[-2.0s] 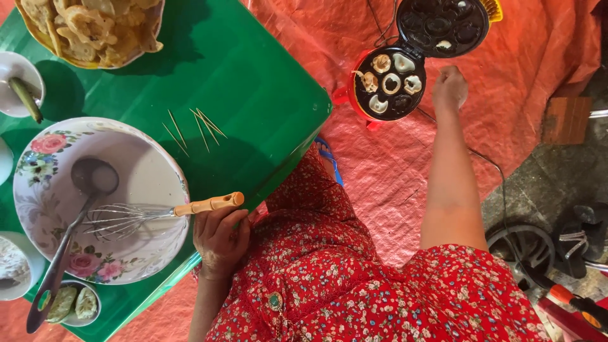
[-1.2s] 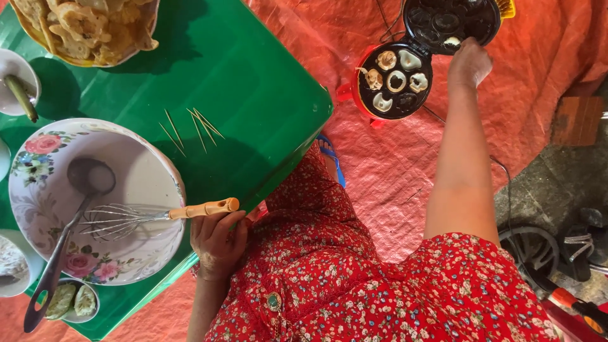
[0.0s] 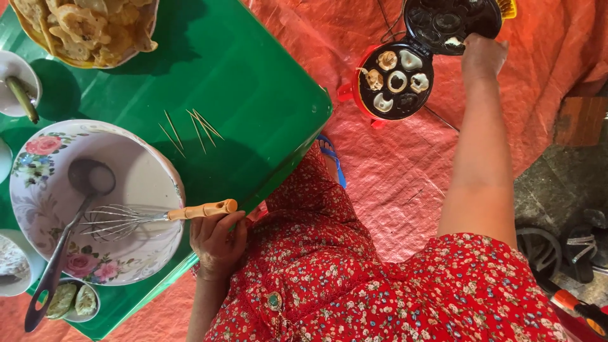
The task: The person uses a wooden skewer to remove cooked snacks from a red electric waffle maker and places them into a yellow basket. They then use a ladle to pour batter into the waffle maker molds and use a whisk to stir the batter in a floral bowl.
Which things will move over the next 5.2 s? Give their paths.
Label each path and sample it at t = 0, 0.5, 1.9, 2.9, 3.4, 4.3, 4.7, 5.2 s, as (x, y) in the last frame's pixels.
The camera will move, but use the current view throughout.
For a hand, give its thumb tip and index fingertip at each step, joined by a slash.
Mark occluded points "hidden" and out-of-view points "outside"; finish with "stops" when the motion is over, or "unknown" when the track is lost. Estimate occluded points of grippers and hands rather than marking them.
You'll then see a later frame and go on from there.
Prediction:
wooden toothpick skewer: (461, 44) hidden (424, 112) hidden hidden hidden hidden hidden
small white scrap of cooked batter: (453, 41) (452, 41) (451, 42) (451, 42) (451, 42) (450, 44) (437, 63) (436, 76)
right hand: (473, 55)/(463, 46) (470, 53)/(455, 47) (438, 101)/(435, 104) (464, 55)/(461, 49) (466, 52)/(461, 49) (464, 51)/(460, 50) (456, 59)/(451, 59) (444, 77)/(440, 76)

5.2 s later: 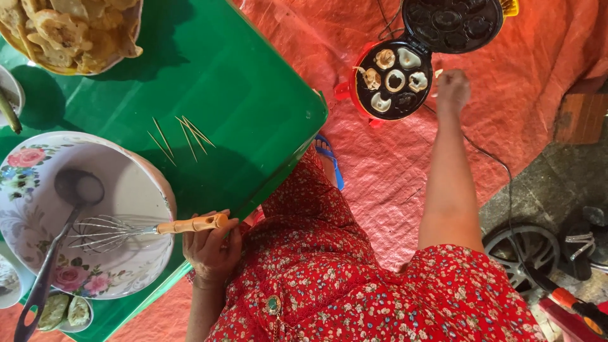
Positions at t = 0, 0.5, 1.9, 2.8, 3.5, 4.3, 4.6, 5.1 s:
golden-brown cooked snack: (371, 79) (371, 79) (379, 82) (325, 26) (102, 33) (94, 26) outside outside
left hand: (233, 224)/(236, 224) (233, 225)/(234, 226) (239, 225)/(237, 222) (226, 237)/(223, 232) (214, 251)/(213, 245) (210, 253)/(211, 247) (206, 256)/(208, 252) (206, 257)/(206, 254)
right hand: (445, 75)/(441, 74) (413, 62)/(409, 62) (385, 86)/(386, 82) (343, 34)/(347, 28) (122, 20)/(116, 25) (129, 19)/(109, 21) outside outside

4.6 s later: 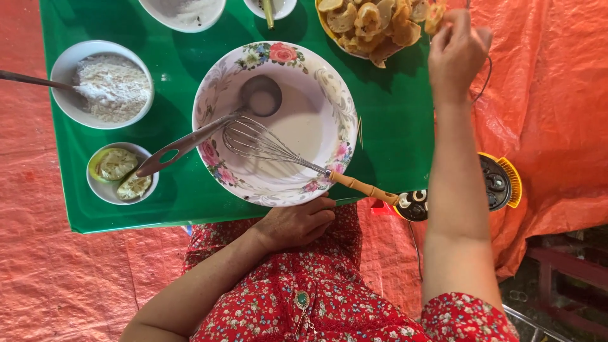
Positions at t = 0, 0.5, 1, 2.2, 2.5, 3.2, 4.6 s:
golden-brown cooked snack: (434, 17) (412, 7) (407, 12) hidden hidden hidden hidden
left hand: (329, 219)/(329, 218) (329, 220)/(329, 218) (329, 220)/(330, 217) (330, 221)/(333, 216) (332, 222)/(337, 215) (341, 210)/(343, 211) (337, 210)/(340, 209)
right hand: (450, 29)/(442, 29) (428, 5)/(432, 13) (423, 21)/outside (485, 87)/(489, 67) (477, 189)/(477, 186) (427, 211)/(426, 210) (420, 209)/(417, 209)

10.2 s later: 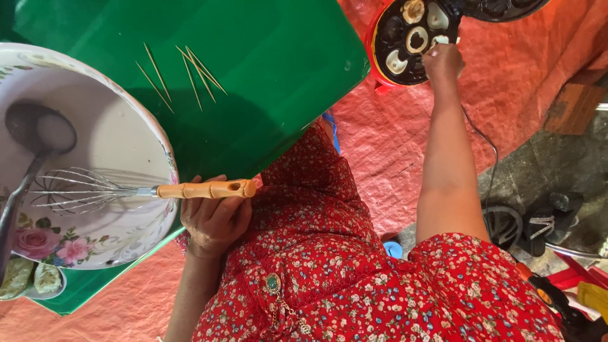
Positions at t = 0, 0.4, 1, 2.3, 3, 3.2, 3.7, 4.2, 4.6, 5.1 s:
wooden toothpick skewer: (424, 52) (432, 36) (430, 38) (424, 44) stops
right hand: (429, 56)/(426, 55) (441, 37)/(433, 38) (439, 43)/(433, 41) (426, 44)/(425, 45) (426, 45)/(423, 46) (437, 37)/(432, 38) (439, 44)/(434, 52) (427, 46)/(425, 44) (436, 41)/(430, 46) (427, 47)/(428, 44)

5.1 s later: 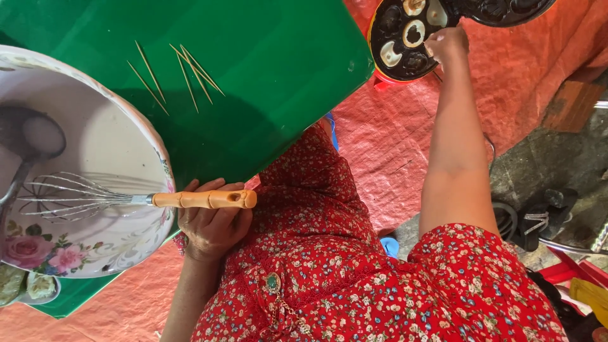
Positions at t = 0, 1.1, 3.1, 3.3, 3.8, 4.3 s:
wooden toothpick skewer: (423, 42) hidden hidden hidden hidden (414, 30)
right hand: (428, 45)/(428, 42) (439, 21)/(429, 27) unknown

